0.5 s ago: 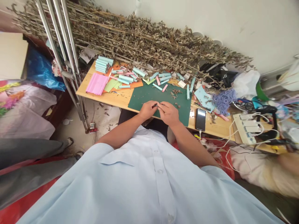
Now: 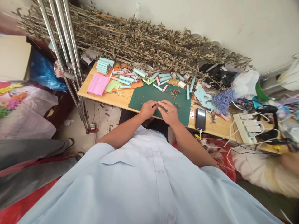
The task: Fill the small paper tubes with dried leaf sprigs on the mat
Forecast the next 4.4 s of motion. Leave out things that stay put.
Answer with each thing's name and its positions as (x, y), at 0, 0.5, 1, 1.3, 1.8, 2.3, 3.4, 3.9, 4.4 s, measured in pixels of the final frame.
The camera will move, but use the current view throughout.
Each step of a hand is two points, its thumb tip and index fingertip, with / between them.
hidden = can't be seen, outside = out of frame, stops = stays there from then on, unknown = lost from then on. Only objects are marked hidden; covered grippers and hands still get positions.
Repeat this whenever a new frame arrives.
light blue paper tube: (157, 105) (157, 105) (157, 108) (158, 109) (159, 106) (159, 107) (159, 109) (161, 113) (160, 115)
left hand: (158, 106)/(160, 105) (158, 102)/(157, 99) (159, 104)/(158, 104) (160, 104)/(159, 102) (160, 104)/(157, 101) (159, 104)/(157, 101) (157, 104)/(156, 103) (162, 111)/(162, 106) (163, 111)/(162, 110)
right hand: (160, 107)/(158, 102) (161, 113)/(162, 106) (159, 113)/(159, 106) (160, 115)/(160, 108) (162, 112)/(162, 110) (162, 112)/(162, 110) (162, 113)/(161, 111) (159, 116)/(160, 114) (158, 117)/(159, 115)

